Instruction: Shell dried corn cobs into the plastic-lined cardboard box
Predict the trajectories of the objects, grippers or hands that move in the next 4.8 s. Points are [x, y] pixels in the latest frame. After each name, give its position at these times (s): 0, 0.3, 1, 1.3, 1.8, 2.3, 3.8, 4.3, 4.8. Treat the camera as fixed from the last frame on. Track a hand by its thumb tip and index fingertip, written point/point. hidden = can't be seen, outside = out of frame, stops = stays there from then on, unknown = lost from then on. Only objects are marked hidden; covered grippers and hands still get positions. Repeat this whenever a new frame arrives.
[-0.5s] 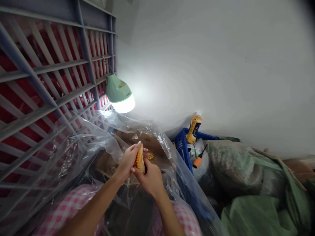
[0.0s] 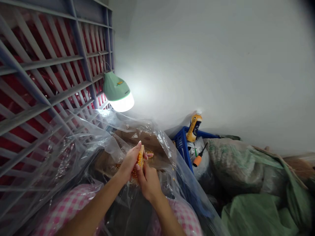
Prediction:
left hand: [143, 142]/[143, 152] [142, 143]/[145, 153] [142, 143]/[148, 151] [141, 142]/[148, 149] [143, 145]/[150, 152] [142, 143]/[150, 151] [136, 139]/[138, 148] [135, 139]/[137, 149] unknown
right hand: [137, 165]/[135, 160] [140, 164]/[135, 168] [140, 159]/[135, 167] [150, 155]/[138, 164] [146, 155]/[137, 165] [155, 151]/[141, 156] [135, 164]/[139, 155] [140, 160]/[135, 159] [134, 163]/[135, 167]

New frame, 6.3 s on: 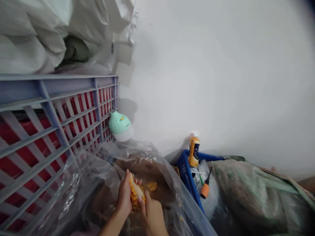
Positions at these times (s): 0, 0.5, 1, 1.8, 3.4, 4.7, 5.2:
dried yellow corn cob: [136, 189] [135, 191] [132, 186] [132, 187] [139, 187] [160, 181] [159, 183]
left hand: [131, 170]/[133, 177] [129, 170]/[132, 177] [125, 169]/[128, 173] [121, 169]/[124, 172] [129, 169]/[134, 177] [152, 166]/[154, 168] [152, 168]/[155, 167]
right hand: [141, 196]/[139, 198] [142, 191]/[134, 195] [140, 193]/[138, 191] [146, 188]/[135, 203] [138, 201]/[141, 194] [170, 185]/[164, 182] [166, 192]/[161, 184]

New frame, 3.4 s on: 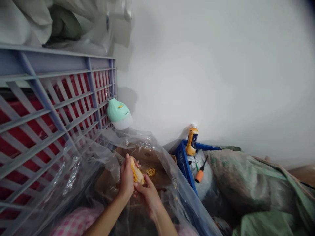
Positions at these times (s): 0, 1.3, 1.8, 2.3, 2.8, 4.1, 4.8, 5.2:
dried yellow corn cob: [137, 172] [156, 167] [156, 169] [159, 170] [163, 172] [164, 174] [163, 175] [163, 168]
left hand: [127, 155]/[132, 162] [149, 153]/[152, 156] [149, 155]/[152, 154] [156, 158]/[158, 162] [164, 162]/[163, 170] [162, 158]/[167, 165] [161, 158]/[165, 164] [162, 160]/[168, 168]
right hand: [135, 184]/[138, 178] [165, 171]/[161, 168] [162, 176]/[158, 169] [161, 176]/[156, 176] unknown

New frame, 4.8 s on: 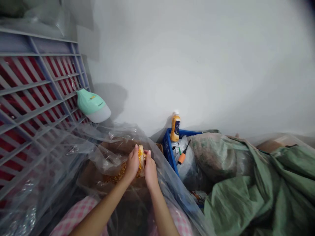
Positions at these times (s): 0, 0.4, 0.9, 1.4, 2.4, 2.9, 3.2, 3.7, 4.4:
dried yellow corn cob: [141, 160] [141, 154] [136, 155] [137, 156] [135, 160] [134, 159] [136, 157] [138, 156] [139, 156]
left hand: [138, 145]/[145, 151] [140, 146]/[148, 154] [132, 141]/[141, 148] [136, 142]/[142, 150] [135, 144]/[137, 151] [132, 143]/[136, 148] [137, 143]/[140, 149] [137, 146]/[141, 153] [139, 145]/[143, 153]
right hand: [150, 151]/[139, 153] [144, 153]/[139, 155] [135, 159]/[137, 156] [139, 157]/[133, 161] [139, 158]/[130, 163] [141, 154]/[131, 162] [138, 155]/[133, 156] [140, 156]/[133, 156] [141, 155]/[136, 153]

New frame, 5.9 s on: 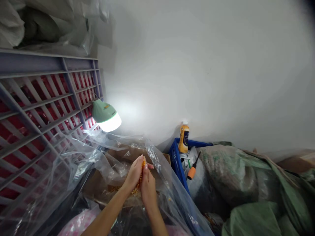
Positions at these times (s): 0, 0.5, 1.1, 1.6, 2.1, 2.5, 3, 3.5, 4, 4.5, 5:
left hand: [144, 155]/[146, 164] [140, 152]/[145, 161] [142, 154]/[146, 162] [144, 154]/[149, 163] [144, 156]/[150, 166] [144, 158]/[149, 168] [143, 157]/[146, 165] [146, 159]/[150, 166] [148, 157]/[152, 164] [145, 156]/[151, 164] [136, 151]/[142, 157]
right hand: [147, 165]/[138, 165] [140, 166]/[137, 161] [147, 166]/[138, 164] [147, 163]/[139, 165] [145, 166]/[140, 167] [146, 167]/[138, 169] [148, 164]/[138, 169] [148, 164]/[141, 163] [150, 161]/[140, 163] [150, 164]/[141, 164] [136, 169]/[135, 168]

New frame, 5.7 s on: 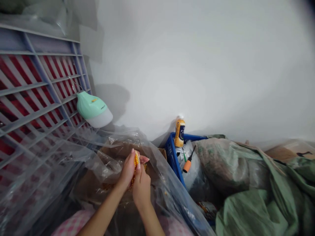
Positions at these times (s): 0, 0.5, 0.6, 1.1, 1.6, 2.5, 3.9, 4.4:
dried yellow corn cob: [136, 163] [133, 167] [131, 165] [132, 166] [130, 166] [140, 166] hidden [136, 166]
left hand: [135, 149]/[140, 155] [130, 148]/[135, 153] [127, 148]/[133, 151] [130, 148]/[135, 154] [128, 148]/[134, 152] [140, 153]/[145, 159] unknown
right hand: [139, 166]/[133, 164] [144, 161]/[131, 163] [144, 160]/[129, 164] [139, 167]/[129, 175] [141, 162]/[134, 166] [147, 160]/[138, 158] unknown

